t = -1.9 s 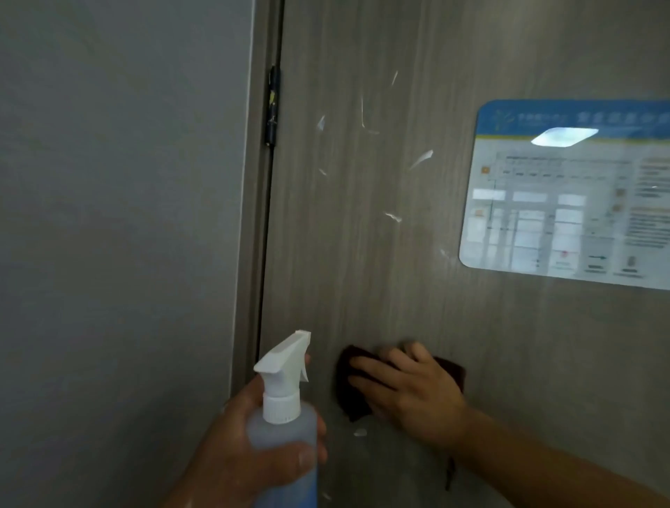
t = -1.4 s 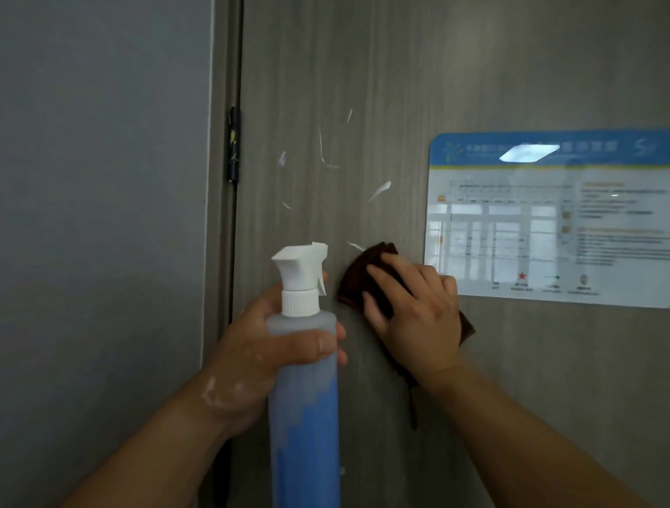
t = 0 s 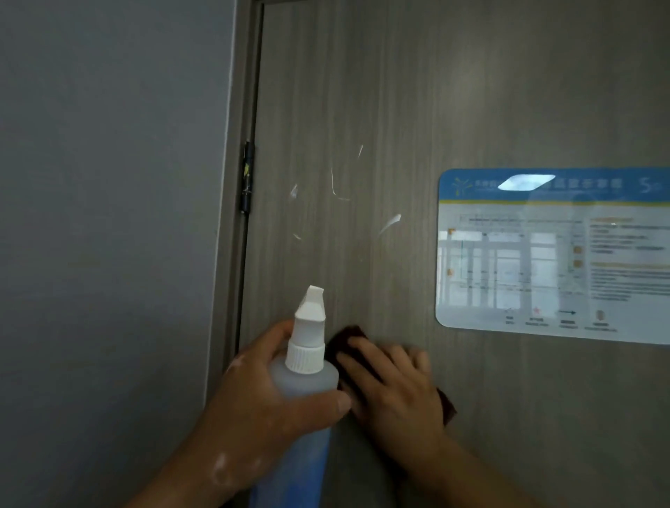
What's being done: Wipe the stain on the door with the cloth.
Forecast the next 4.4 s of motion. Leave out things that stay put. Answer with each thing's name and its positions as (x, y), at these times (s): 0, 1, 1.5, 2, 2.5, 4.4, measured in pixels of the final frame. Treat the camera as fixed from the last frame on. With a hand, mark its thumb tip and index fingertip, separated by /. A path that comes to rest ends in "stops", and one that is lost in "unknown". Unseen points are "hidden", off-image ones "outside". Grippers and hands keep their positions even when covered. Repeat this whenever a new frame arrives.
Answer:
spray bottle with blue liquid: (297, 424) (339, 373) (353, 362) (363, 356) (344, 350) (339, 303)
dark brown cloth: (377, 377) (432, 406) (410, 362) (435, 393) (396, 282) (387, 248)
left hand: (351, 415)/(331, 336) (396, 355)/(373, 301) (406, 351)/(387, 291) (419, 344)/(398, 281) (392, 372)/(375, 276) (383, 358)/(375, 269)
right hand: (345, 373)/(344, 349) (342, 371)/(344, 351) (358, 341)/(361, 317) (367, 351)/(366, 338) (373, 273)/(382, 250) (371, 240)/(379, 219)

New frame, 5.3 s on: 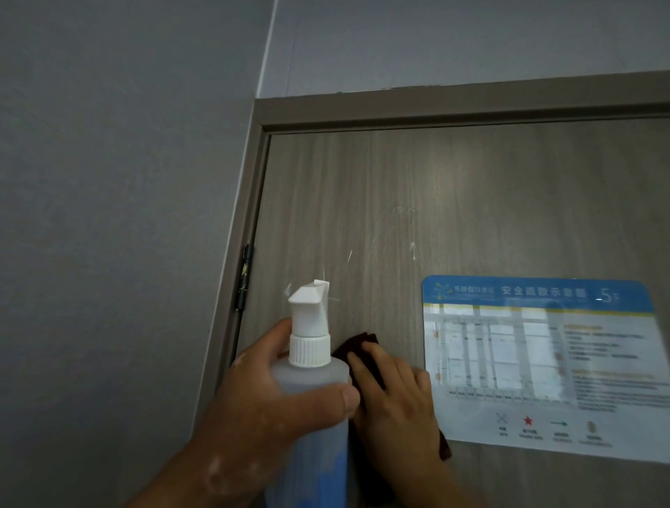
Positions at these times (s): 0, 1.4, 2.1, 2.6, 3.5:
spray bottle with blue liquid: (310, 429) (286, 444) (274, 483) (258, 469) (228, 450)
dark brown cloth: (379, 388) (363, 297) (374, 428) (374, 428) (320, 308)
left hand: (362, 406)/(342, 335) (330, 432)/(314, 353) (324, 454)/(311, 387) (307, 433)/(287, 375) (279, 430)/(262, 346)
right hand: (353, 381)/(355, 353) (346, 275)/(349, 258) (351, 417)/(351, 389) (351, 417)/(351, 390) (298, 291)/(303, 270)

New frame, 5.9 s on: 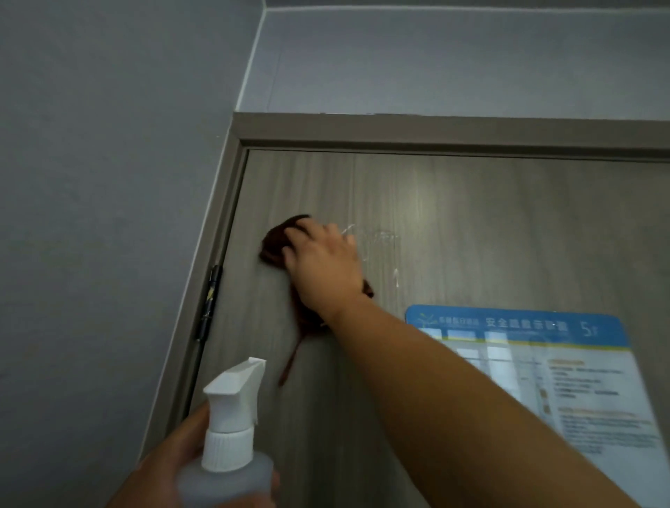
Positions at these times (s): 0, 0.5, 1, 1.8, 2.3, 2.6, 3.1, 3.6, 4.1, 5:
spray bottle with blue liquid: hidden hidden (334, 329) (362, 311) (246, 366) (239, 391) (225, 451) outside outside hidden
dark brown cloth: (306, 267) (471, 244) (348, 268) (508, 248) (310, 298) (306, 391) (388, 256) outside (329, 399) outside
right hand: (287, 246)/(290, 232) (466, 217)/(475, 204) (313, 244)/(315, 233) (496, 218)/(506, 210) (271, 286)/(276, 269) (242, 375)/(242, 351) (370, 232)/(379, 217) outside/(224, 504) (299, 389)/(297, 357) outside

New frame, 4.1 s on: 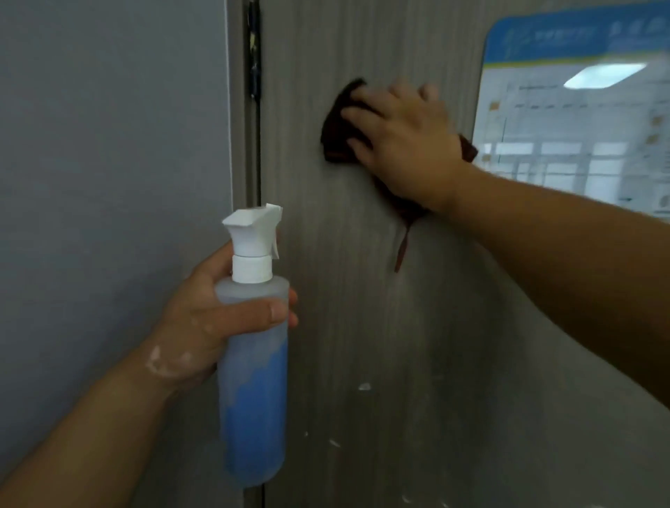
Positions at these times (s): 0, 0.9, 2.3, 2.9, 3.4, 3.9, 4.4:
spray bottle with blue liquid: (252, 351) (282, 492) outside outside outside outside outside
dark brown cloth: (385, 147) (347, 249) (443, 332) (413, 299) (375, 433) (378, 303) (391, 271)
left hand: (292, 330)/(286, 263) outside/(305, 412) outside/(353, 457) outside/(350, 452) outside/(329, 456) outside/(338, 456) outside/(334, 480)
right hand: (354, 135)/(352, 106) (323, 252)/(310, 237) (417, 329)/(411, 305) (388, 290)/(384, 267) (352, 435)/(338, 423) (355, 298)/(347, 278) (362, 264)/(356, 243)

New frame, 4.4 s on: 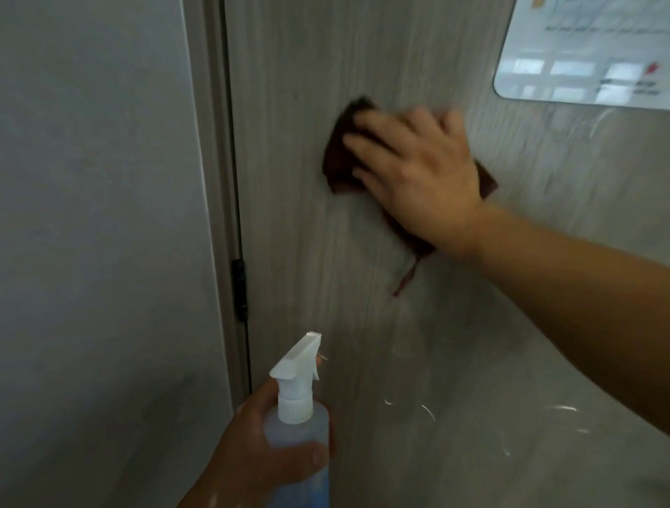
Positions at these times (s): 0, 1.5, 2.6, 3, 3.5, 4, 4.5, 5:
spray bottle with blue liquid: (296, 448) hidden (297, 495) (307, 502) outside outside outside outside
dark brown cloth: (393, 170) (480, 164) (395, 353) (322, 287) (315, 299) (349, 343) (358, 379) (351, 401)
right hand: (359, 159)/(353, 132) (446, 148)/(457, 111) (377, 367)/(359, 354) (295, 298)/(281, 274) (288, 312)/(271, 292) (327, 356)/(310, 340) (349, 399)/(327, 393) (340, 422)/(327, 408)

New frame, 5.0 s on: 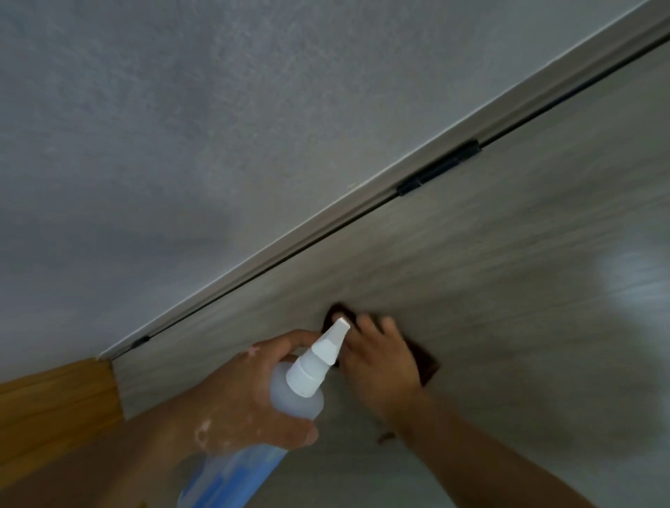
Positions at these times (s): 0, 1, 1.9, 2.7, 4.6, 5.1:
spray bottle with blue liquid: (268, 425) (311, 446) outside outside hidden hidden
dark brown cloth: (372, 351) (574, 289) (475, 392) (419, 470) outside outside
left hand: (321, 435)/(331, 343) (359, 460)/(369, 365) outside/(387, 444) outside/(374, 444) unknown
right hand: (350, 352)/(343, 330) (540, 257)/(545, 229) (457, 378)/(443, 349) (402, 465)/(390, 443) outside outside

